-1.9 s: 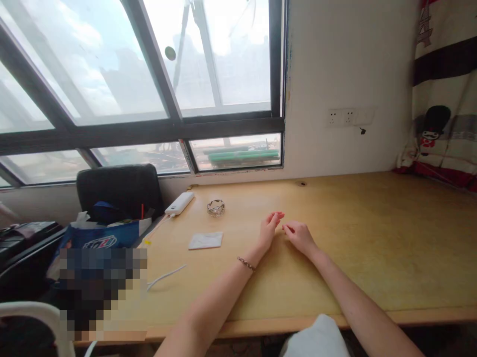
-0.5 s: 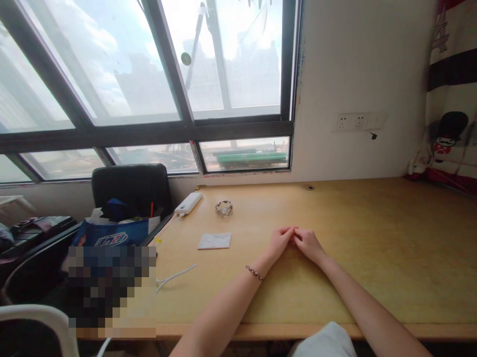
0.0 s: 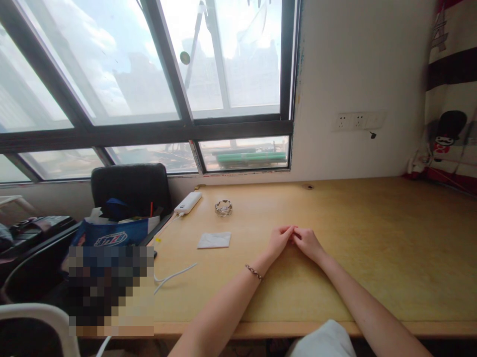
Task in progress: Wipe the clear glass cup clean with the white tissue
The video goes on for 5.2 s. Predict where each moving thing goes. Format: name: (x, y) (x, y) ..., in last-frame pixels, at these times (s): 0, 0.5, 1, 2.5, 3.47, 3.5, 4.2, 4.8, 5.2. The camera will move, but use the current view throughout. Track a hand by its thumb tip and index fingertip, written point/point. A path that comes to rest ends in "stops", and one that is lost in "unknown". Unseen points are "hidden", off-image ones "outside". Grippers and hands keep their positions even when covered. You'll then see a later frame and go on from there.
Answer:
white tissue: (214, 240) (214, 240) (214, 240) (214, 240) (291, 234) (292, 234) (289, 229) (291, 219) (289, 225)
left hand: (295, 228)/(300, 234) (296, 228)/(299, 235) (296, 228)/(300, 235) (255, 220)/(245, 213) (292, 239)/(293, 232) (293, 239)/(293, 233) (282, 229)/(286, 225) (287, 222)/(290, 227) (283, 221)/(289, 226)
right hand: (293, 234)/(290, 239) (294, 235)/(291, 240) (293, 234)/(291, 239) (294, 232)/(291, 238) (294, 233)/(291, 229) (293, 235)/(290, 230) (296, 230)/(294, 235) (295, 229)/(298, 227) (295, 225)/(294, 229)

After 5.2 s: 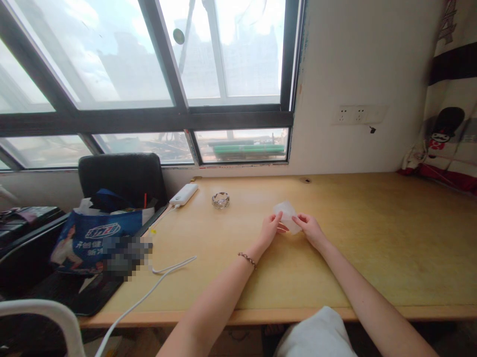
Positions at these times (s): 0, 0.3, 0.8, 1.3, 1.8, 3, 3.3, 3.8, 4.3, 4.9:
white tissue: (288, 217) (288, 217) (288, 221) (291, 224) (292, 220) (293, 226) (294, 227) (295, 223) (291, 225) (295, 214)
clear glass cup: (221, 199) (221, 199) (221, 199) (221, 199) (221, 200) (290, 214) (284, 219) (283, 216) stops
left hand: (282, 213)/(287, 219) (279, 213)/(283, 219) (283, 218)/(284, 220) (284, 216)/(285, 218) (225, 203)/(220, 198) (285, 229)/(287, 223) (290, 231)/(282, 215) (290, 224)/(281, 218) stops
right hand: (294, 218)/(292, 221) (297, 215)/(296, 218) (297, 218)/(295, 215) (294, 220)/(292, 216) (297, 219)/(296, 217) (294, 218)/(290, 214) (293, 219)/(290, 217) (302, 210)/(293, 215) (291, 220)/(290, 219) (302, 213)/(297, 211)

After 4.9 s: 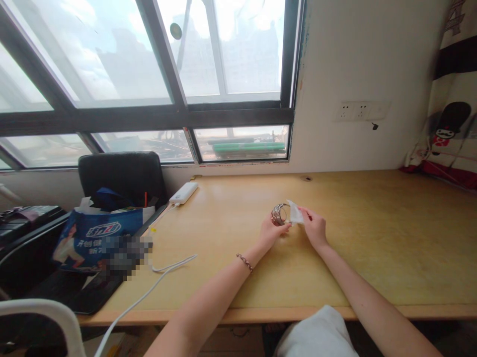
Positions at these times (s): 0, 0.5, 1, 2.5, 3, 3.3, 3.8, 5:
white tissue: (295, 212) (295, 229) (294, 221) (290, 232) (292, 231) (295, 228) (291, 229) (291, 231)
clear glass cup: (280, 215) (289, 219) (285, 218) (286, 216) (287, 223) (289, 221) stops
left hand: (291, 225)/(283, 216) (296, 234)/(289, 217) (295, 230)/(288, 215) (287, 222)/(288, 219) (287, 222)/(288, 226) (293, 228)/(292, 224) (286, 219)/(290, 224) (290, 223)/(291, 221)
right hand: (302, 211)/(298, 209) (292, 219)/(293, 224) (293, 218)/(291, 222) (291, 218)/(292, 234) (290, 222)/(291, 228) (294, 216)/(293, 229) (288, 222)/(291, 229) (291, 218)/(291, 231)

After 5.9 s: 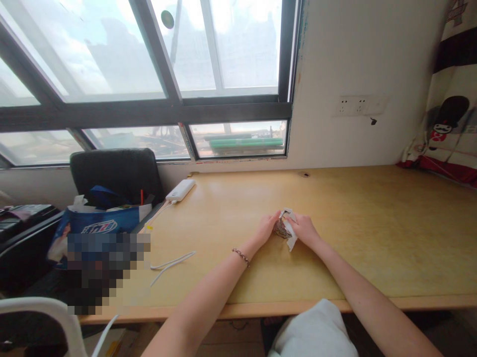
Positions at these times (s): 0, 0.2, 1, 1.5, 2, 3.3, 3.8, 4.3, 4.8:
left hand: (280, 212)/(286, 226) (288, 221)/(290, 225) (289, 223)/(290, 225) (280, 214)/(285, 229) (293, 227)/(292, 225) (285, 218)/(280, 231) (291, 227)/(289, 225) (284, 217)/(282, 226) (290, 223)/(289, 224)

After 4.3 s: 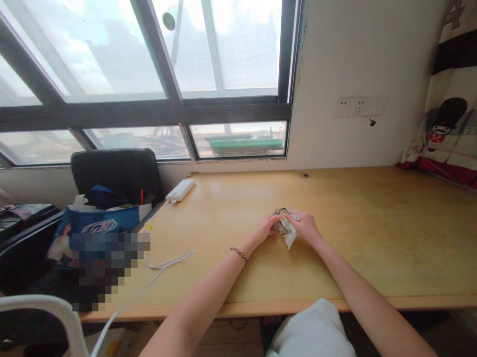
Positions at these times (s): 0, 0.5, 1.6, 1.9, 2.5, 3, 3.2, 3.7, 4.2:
white tissue: (289, 230) (288, 231) (289, 226) (289, 221) (293, 209) (295, 216) (302, 212) (291, 212) (277, 216)
clear glass cup: (282, 220) (284, 218) (281, 224) (283, 214) (283, 216) (295, 208) (306, 205) (288, 208) (285, 212)
left hand: (283, 217)/(280, 226) (288, 223)/(287, 224) (281, 219)/(283, 230) (288, 222)/(288, 216) (287, 223)/(283, 216) (288, 219)/(281, 212) (296, 225)/(289, 222) (285, 215)/(287, 219) (286, 219)/(283, 220)
right hand: (287, 217)/(289, 222) (289, 213)/(290, 228) (290, 218)/(286, 214) (291, 213)/(287, 219) (296, 213)/(292, 215) (294, 212)/(290, 211) (301, 209)/(297, 208) (286, 216)/(283, 215) (283, 217)/(288, 211)

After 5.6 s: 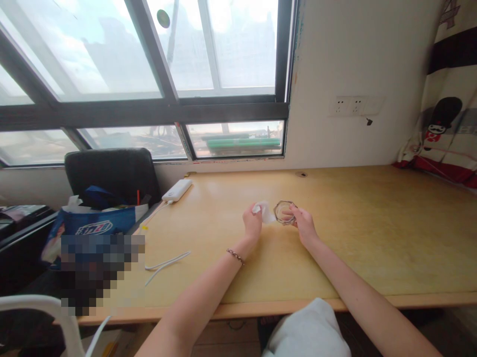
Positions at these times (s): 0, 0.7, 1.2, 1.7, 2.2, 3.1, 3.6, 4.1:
white tissue: (265, 212) (282, 220) (280, 215) (281, 219) (266, 210) (268, 215) (274, 211) (294, 226)
clear glass cup: (285, 212) (285, 215) (284, 216) (283, 215) (284, 212) (275, 213) (281, 211) (292, 210)
left hand: (262, 209)/(265, 207) (281, 231)/(292, 226) (292, 234)/(289, 223) (284, 228)/(286, 231) (261, 203)/(267, 214) (276, 215)/(275, 207) (279, 221)/(276, 210) (288, 231)/(298, 216)
right hand: (292, 206)/(288, 209) (287, 211)/(287, 211) (289, 209)/(285, 212) (289, 209)/(284, 211) (294, 206)/(287, 209) (285, 214)/(287, 210) (288, 210)/(282, 209) (297, 209)/(292, 208)

